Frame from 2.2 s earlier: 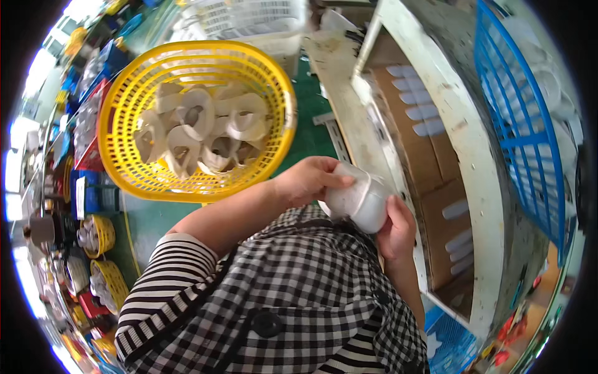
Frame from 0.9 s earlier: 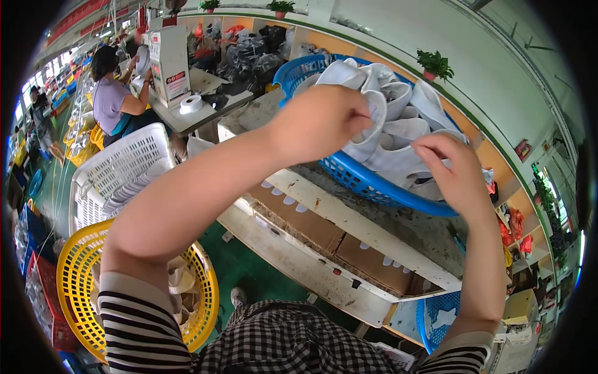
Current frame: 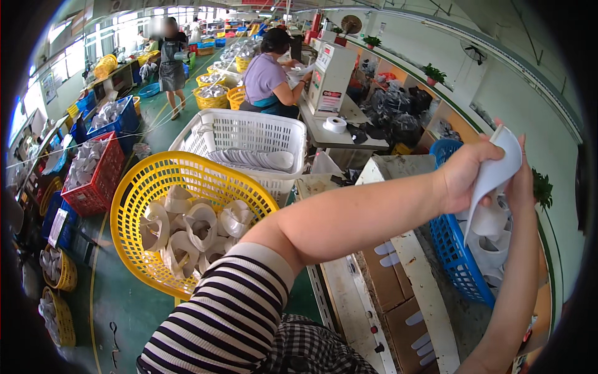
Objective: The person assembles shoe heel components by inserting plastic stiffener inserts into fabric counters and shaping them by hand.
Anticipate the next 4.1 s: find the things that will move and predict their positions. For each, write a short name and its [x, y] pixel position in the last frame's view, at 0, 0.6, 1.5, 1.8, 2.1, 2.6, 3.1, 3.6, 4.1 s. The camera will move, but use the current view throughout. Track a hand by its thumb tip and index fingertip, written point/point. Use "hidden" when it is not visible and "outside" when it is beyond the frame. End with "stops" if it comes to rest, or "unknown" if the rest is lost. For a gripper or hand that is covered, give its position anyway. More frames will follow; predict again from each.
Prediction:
white fabric shoe upper: [495, 178] [346, 294] [349, 309] [339, 312] [318, 292] [328, 303] [347, 312] [338, 321] [335, 311]
white plastic stiffener insert: [391, 261] [391, 261] [391, 261] [391, 261] [391, 261] [392, 258] [379, 280] [367, 305] [374, 311]
left hand: [499, 149]/[507, 162] [351, 262]/[364, 280] [346, 313]/[338, 312] [335, 298]/[335, 302] [317, 285]/[321, 287] [331, 298]/[330, 294] [366, 297]/[364, 307] [353, 311]/[347, 318] [336, 329]/[338, 328]
right hand: [516, 141]/[505, 132] [395, 277]/[397, 250] [345, 319]/[356, 310] [333, 329]/[343, 320] [344, 310]/[347, 305] [382, 268]/[384, 266] [370, 303]/[371, 299] [367, 305]/[361, 306] [373, 317]/[378, 304]

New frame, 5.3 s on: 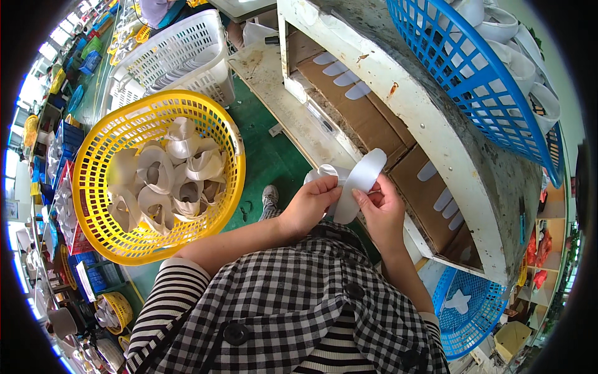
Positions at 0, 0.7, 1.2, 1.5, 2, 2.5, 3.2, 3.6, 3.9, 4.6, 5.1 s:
white fabric shoe upper: [327, 182] [337, 209] [339, 203] [340, 202] [339, 193] [331, 197] [330, 197] [340, 204] [339, 181] [335, 184] [333, 190]
white plastic stiffener insert: [360, 185] [357, 189] [351, 193] [352, 193] [348, 190] [350, 215] [348, 218] hidden hidden hidden hidden
left hand: [339, 189]/[348, 187] [354, 181]/[355, 194] [351, 212]/[354, 204] [349, 219]/[345, 213] [346, 219]/[341, 203] [332, 226]/[328, 215] [341, 231]/[326, 230] [337, 221]/[332, 223] [332, 203]/[326, 199] [346, 202]/[336, 215] [337, 198]/[343, 208]
right hand: [356, 191]/[366, 172] [353, 193]/[360, 179] [357, 189]/[357, 177] [360, 187]/[360, 175] [353, 192]/[353, 177] [347, 224]/[350, 203] [347, 217]/[349, 208] [360, 190]/[363, 189] [337, 213]/[343, 208] [357, 185]/[355, 194] [362, 176]/[355, 185]

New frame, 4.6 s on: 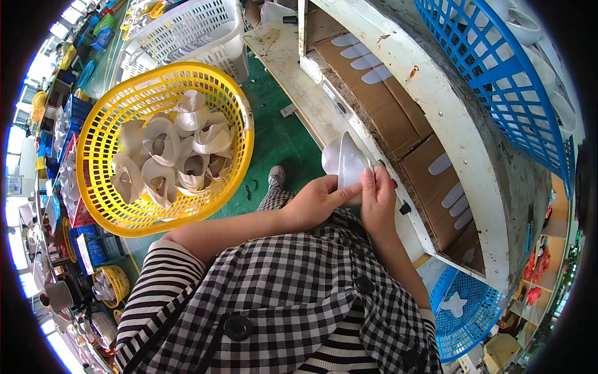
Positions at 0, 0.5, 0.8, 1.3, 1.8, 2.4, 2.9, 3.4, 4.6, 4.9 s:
white fabric shoe upper: [346, 165] [342, 172] [340, 171] [344, 180] [352, 176] [363, 171] [331, 174] [357, 185] [303, 179] [268, 161]
left hand: [355, 186]/[343, 199] [347, 180]/[352, 191] [340, 173]/[354, 167] [339, 179]/[360, 168] [336, 177]/[336, 168] [325, 173]/[329, 183] [310, 136]/[327, 140] [289, 144]/[288, 130] [297, 159]/[299, 170] [262, 149]/[275, 154]
right hand: [368, 169]/[365, 178] [374, 160]/[366, 169] [409, 154]/[387, 149] [360, 175]/[349, 162] [379, 176]/[382, 161] [346, 189]/[346, 183] [348, 198]/[346, 188] [410, 167]/[382, 158] [332, 211]/[328, 213] [313, 204]/[314, 192]

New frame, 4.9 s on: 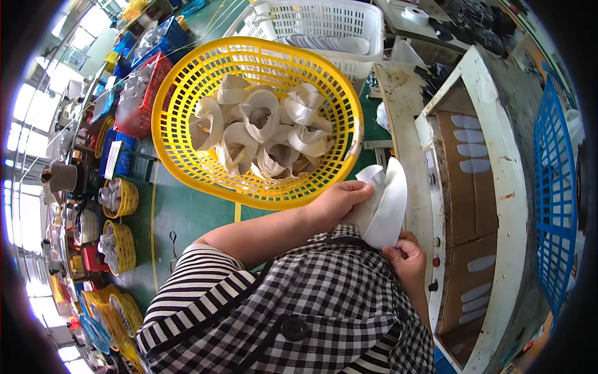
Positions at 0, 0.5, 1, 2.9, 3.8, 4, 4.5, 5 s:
white fabric shoe upper: [381, 204] [274, 157] [291, 167] stops
white fabric shoe upper: hidden hidden hidden hidden [423, 246] [406, 242] [402, 224] [393, 211]
left hand: [369, 185]/[375, 194] [282, 161]/[270, 153] [400, 145]/[380, 138] unknown
right hand: [383, 251]/[386, 241] [396, 229]/[398, 215] [489, 307]/[496, 289] unknown

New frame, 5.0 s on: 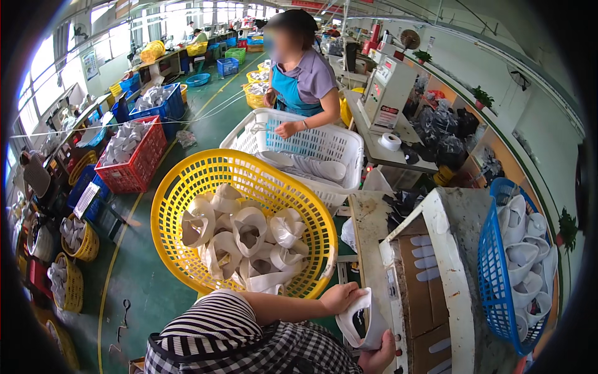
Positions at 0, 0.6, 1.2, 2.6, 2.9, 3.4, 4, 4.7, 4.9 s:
white fabric shoe upper: [362, 320] [358, 305] [351, 306] [358, 285] [334, 282] [354, 322] [355, 285] stops
white plastic stiffener insert: [428, 274] [428, 274] [428, 274] [350, 279] [348, 294] [374, 315] [376, 303] [372, 292] [372, 293]
left hand: [363, 292]/[357, 293] [346, 317]/[337, 309] [354, 306]/[352, 310] [365, 285]/[367, 281] [361, 293]/[365, 279] [356, 321]/[352, 315] [354, 302]/[358, 297] [354, 293]/[364, 292] [352, 294]/[362, 293]
right hand: [384, 334]/[394, 326] [359, 316]/[364, 309] [400, 285]/[396, 288] [354, 308]/[354, 302] [349, 302]/[360, 289] [381, 312]/[377, 311] [376, 310]/[386, 296] [369, 301]/[384, 286] [369, 301]/[384, 287]

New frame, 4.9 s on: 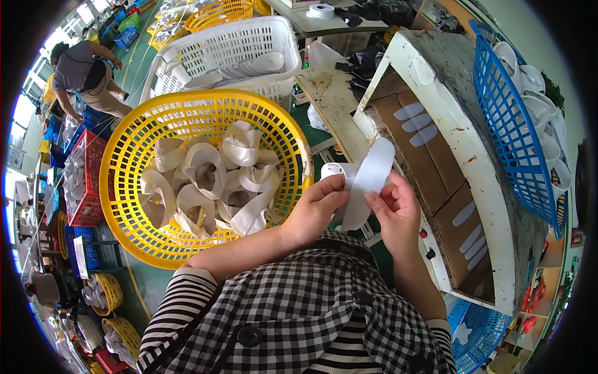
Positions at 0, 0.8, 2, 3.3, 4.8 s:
white fabric shoe upper: [338, 180] [351, 214] [355, 214] [361, 185] [389, 224]
white plastic stiffener insert: [368, 184] [367, 202] [374, 224] [362, 207] hidden
left hand: [344, 193]/[356, 186] [362, 186]/[368, 194] [354, 238]/[355, 222] [357, 214]/[363, 208] [392, 237]/[391, 238]
right hand: [368, 195]/[381, 170] [368, 204]/[380, 184] [373, 233]/[377, 226] [379, 220]/[383, 207] [402, 222]/[403, 211]

